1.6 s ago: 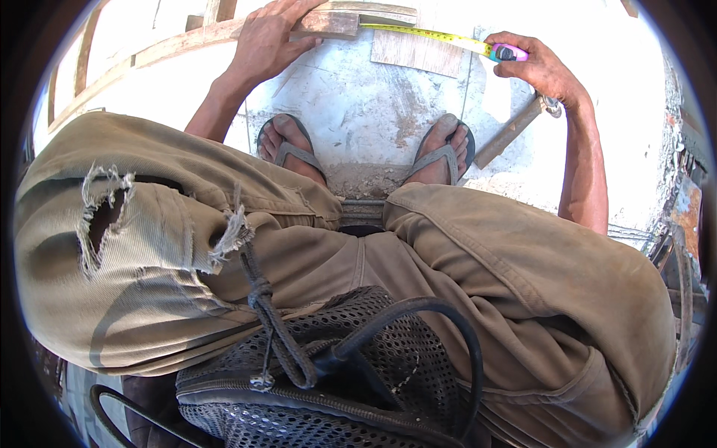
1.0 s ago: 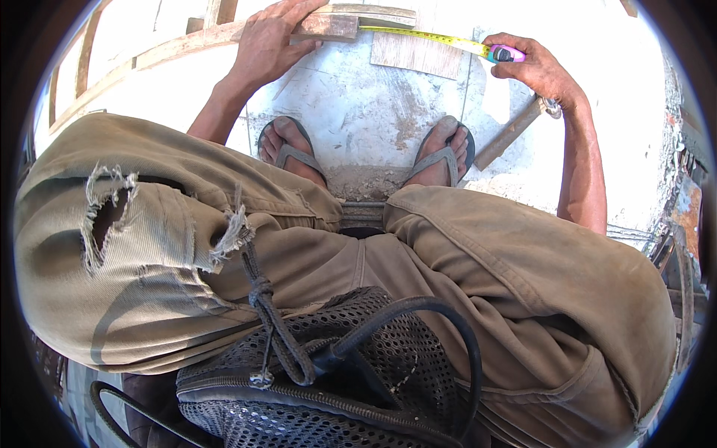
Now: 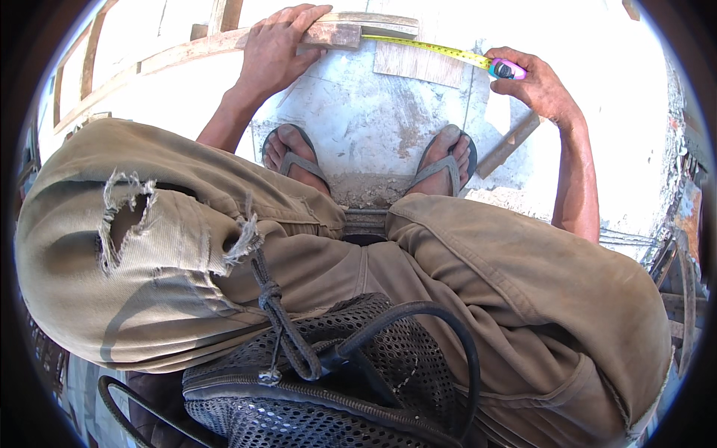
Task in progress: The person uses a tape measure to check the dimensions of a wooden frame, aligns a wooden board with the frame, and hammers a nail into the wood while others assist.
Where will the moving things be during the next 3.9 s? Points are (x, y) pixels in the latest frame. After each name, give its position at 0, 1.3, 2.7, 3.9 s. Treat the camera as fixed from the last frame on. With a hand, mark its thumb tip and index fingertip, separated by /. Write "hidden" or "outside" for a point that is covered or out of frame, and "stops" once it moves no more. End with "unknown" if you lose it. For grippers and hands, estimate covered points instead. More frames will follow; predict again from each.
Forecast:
pink and teal tape measure: (506, 69) (506, 65) (531, 89) (565, 126)
left hand: (318, 45)/(330, 6) (317, 46)/(332, 7) (321, 46)/(330, 7) (313, 57)/(305, 17)
right hand: (498, 87)/(489, 59) (496, 81)/(488, 54) (522, 106)/(513, 74) (544, 135)/(577, 155)

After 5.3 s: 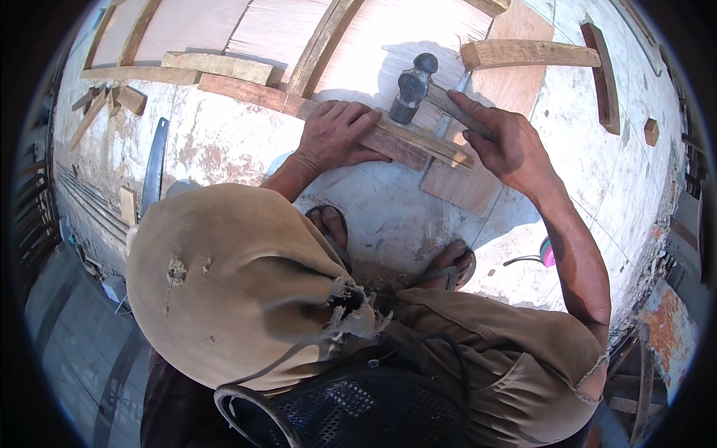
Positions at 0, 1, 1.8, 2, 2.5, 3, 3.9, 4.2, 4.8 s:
ball-peen hammer with wooden handle: (446, 102) (451, 102) (506, 133) (536, 179) (525, 189) (528, 181) (539, 186) (530, 184) (519, 185)
metal nail: hidden hidden hidden hidden hidden hidden hidden (167, 288) (194, 161)
left hand: (384, 159)/(378, 112) (384, 159)/(378, 114) (388, 158)/(390, 112) (407, 172)/(427, 131) (316, 166)/(312, 133) (186, 271)/(186, 274) (171, 257)/(172, 253) (163, 289)/(168, 275) (205, 154)/(214, 138)
right hand: (475, 137)/(458, 94) (473, 139)/(456, 96) (502, 167)/(514, 131) (522, 198)/(542, 178) (514, 201)/(529, 191) (516, 184)/(530, 174) (524, 191)/(539, 180) (522, 192)/(536, 180) (510, 194)/(526, 179)

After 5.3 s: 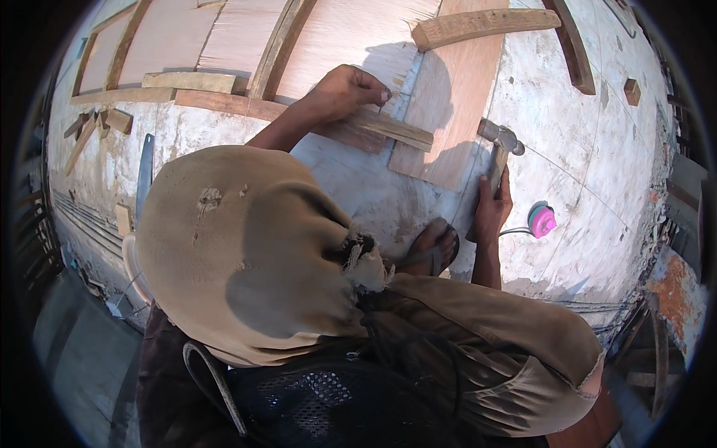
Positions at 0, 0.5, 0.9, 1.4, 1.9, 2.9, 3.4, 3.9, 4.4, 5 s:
ball-peen hammer with wooden handle: (497, 166) (495, 163) (513, 133) (464, 94) (454, 72) (450, 70) (450, 65) (440, 77) (439, 75) (467, 58)
left hand: (385, 99)/(382, 101) (384, 101)/(384, 101) (379, 103)/(380, 103) (385, 103)/(385, 101) (386, 105)/(384, 106) (378, 148)/(381, 116) (378, 148)/(381, 116) (352, 150)/(364, 112) (353, 151)/(360, 114) (353, 152)/(359, 114)
right hand: (484, 177)/(502, 162) (491, 174)/(498, 165) (506, 153)/(511, 139) (463, 114)/(469, 95) (462, 93)/(464, 70) (458, 87)/(459, 66) (454, 83)/(454, 61) (455, 91)/(454, 70) (455, 92)/(453, 69) (468, 81)/(469, 63)

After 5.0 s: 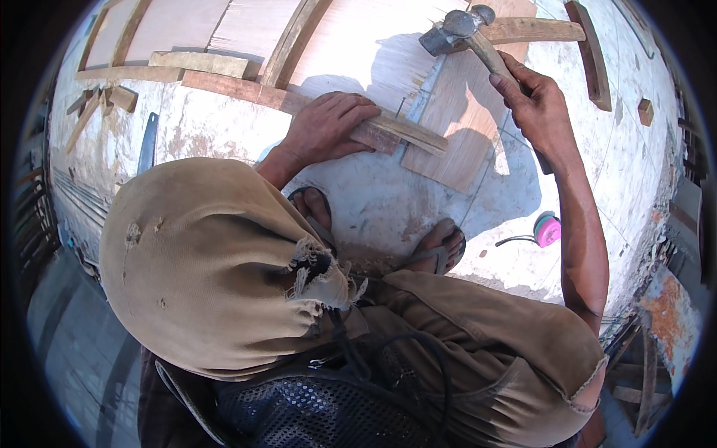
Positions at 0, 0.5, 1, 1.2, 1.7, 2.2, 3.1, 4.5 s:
ball-peen hammer with wooden handle: (493, 63) (486, 65) (456, 104) (490, 69) (481, 70) (462, 99) (478, 91) (480, 94)
left hand: (366, 147)/(376, 108) (367, 147)/(375, 111) (364, 148)/(368, 112) (361, 149)/(362, 114) (361, 151)/(362, 118) (360, 153)/(360, 119) (359, 158)/(359, 124) (353, 169)/(354, 133)
right hand: (492, 86)/(494, 69) (480, 91)/(487, 68) (472, 113)/(472, 87) (493, 88)/(500, 69) (479, 98)/(482, 77) (470, 119)/(471, 94) (478, 117)/(483, 90) (477, 123)/(485, 93)

